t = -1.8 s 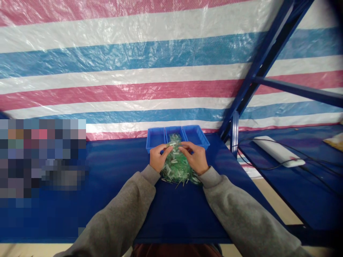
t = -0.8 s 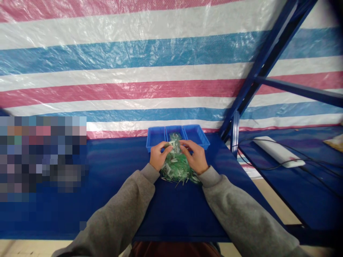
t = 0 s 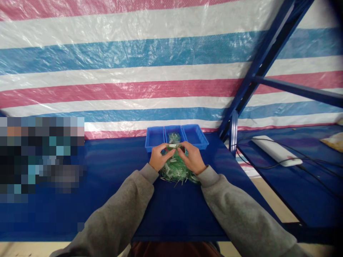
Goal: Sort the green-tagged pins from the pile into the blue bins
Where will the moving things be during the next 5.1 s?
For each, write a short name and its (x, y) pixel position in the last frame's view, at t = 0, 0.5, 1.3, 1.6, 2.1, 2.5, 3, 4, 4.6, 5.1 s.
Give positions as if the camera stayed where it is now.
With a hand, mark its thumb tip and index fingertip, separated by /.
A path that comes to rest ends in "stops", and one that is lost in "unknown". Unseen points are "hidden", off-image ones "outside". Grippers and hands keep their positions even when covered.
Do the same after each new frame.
left hand: (176, 151)/(174, 148) (173, 147)/(172, 148) (171, 146)/(168, 143) (170, 146)/(173, 145) (172, 148)/(173, 151) (172, 147)/(172, 147) (170, 143)/(168, 144) (173, 149)/(172, 148) stops
right hand: (178, 149)/(177, 149) (182, 149)/(175, 143) (183, 147)/(177, 142) (180, 148)/(177, 147) (177, 150)/(176, 150) (177, 150)/(177, 152) (180, 151)/(174, 147) (178, 149)/(178, 146) (178, 149)/(177, 150) (177, 151)/(177, 151)

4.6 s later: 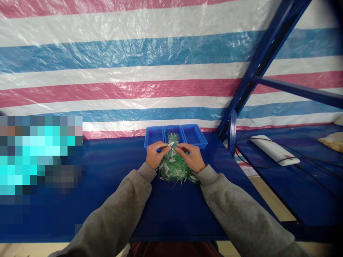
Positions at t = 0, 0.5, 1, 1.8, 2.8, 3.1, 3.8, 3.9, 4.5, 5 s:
left hand: (171, 148)/(170, 148) (170, 147)/(171, 147) (169, 145)/(166, 140) (170, 146)/(168, 140) (169, 146)/(170, 147) (170, 147)/(170, 147) (168, 144)/(169, 144) (170, 146)/(171, 147) (168, 143)/(169, 145) (170, 146)/(166, 138)
right hand: (176, 149)/(176, 149) (176, 150)/(176, 151) (178, 149)/(174, 145) (181, 146)/(177, 142) (177, 148)/(177, 145) (176, 149)/(176, 152) (178, 148)/(176, 146) (178, 147)/(177, 147) (179, 148)/(176, 147) (181, 148)/(175, 143)

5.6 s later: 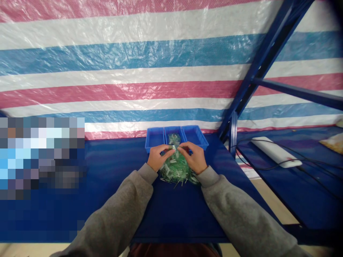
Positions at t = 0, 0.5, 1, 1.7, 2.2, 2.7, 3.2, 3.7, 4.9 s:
green-tagged pin: hidden hidden hidden hidden hidden hidden (169, 155) (170, 155) (172, 144)
left hand: (175, 151)/(174, 151) (169, 145)/(166, 140) (172, 148)/(170, 146) (171, 146)/(168, 145) (172, 150)/(171, 153) (161, 146)/(163, 150) (164, 153)/(165, 153) (166, 154)/(167, 155) (169, 148)/(167, 137)
right hand: (179, 149)/(179, 149) (181, 149)/(177, 145) (183, 147)/(179, 144) (180, 148)/(177, 143) (180, 149)/(179, 151) (184, 143)/(183, 140) (173, 160)/(173, 154) (173, 162)/(173, 154) (179, 143)/(177, 144)

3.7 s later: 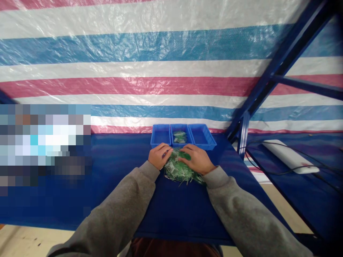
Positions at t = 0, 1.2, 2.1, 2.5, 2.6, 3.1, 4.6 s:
green-tagged pin: (176, 152) (179, 141) (181, 143) (181, 144) stops
left hand: (172, 151)/(173, 152) (176, 144)/(175, 133) (179, 147)/(177, 139) (181, 145)/(180, 144) (181, 143)/(180, 144) (176, 142)/(179, 143) (179, 145)/(176, 141)
right hand: (179, 159)/(179, 151) (186, 140)/(184, 141) (184, 147)/(185, 149) (184, 147)/(187, 151) (186, 146)/(185, 147) (188, 146)/(184, 145) (188, 147)/(184, 143)

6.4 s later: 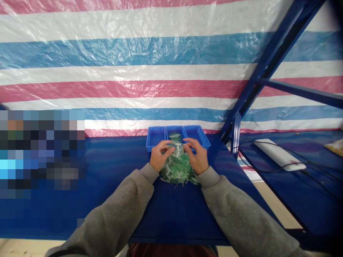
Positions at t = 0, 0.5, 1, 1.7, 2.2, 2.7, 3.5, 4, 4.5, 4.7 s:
right hand: (185, 147)/(182, 141) (184, 146)/(180, 143) (182, 148)/(181, 144) (184, 147)/(181, 143) (181, 149)/(179, 146) (183, 150)/(177, 147) (183, 148)/(180, 146) (183, 150)/(178, 144) (179, 151)/(178, 152) (180, 150)/(178, 151)

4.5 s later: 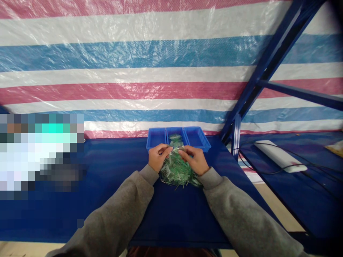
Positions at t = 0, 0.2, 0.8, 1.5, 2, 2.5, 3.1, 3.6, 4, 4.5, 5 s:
grayish translucent tagged pin: hidden hidden hidden hidden (157, 163) (158, 159) (180, 147) (179, 149) (177, 146) (179, 150) (178, 146)
left hand: (172, 149)/(171, 150) (171, 148)/(169, 146) (169, 148)/(168, 146) (159, 143)/(160, 141) (160, 158)/(154, 156) (159, 153)/(158, 153) (179, 149)/(178, 147) (178, 152)/(178, 151) (177, 150)/(173, 142) (179, 153)/(178, 151) (179, 149)/(177, 143)
right hand: (180, 152)/(179, 153) (180, 151)/(179, 152) (180, 152)/(180, 154) (184, 145)/(183, 144) (181, 150)/(179, 150) (180, 151)/(178, 151) (182, 150)/(183, 153) (182, 151)/(181, 152) (184, 152)/(179, 146) (184, 150)/(181, 149) (185, 150)/(181, 149)

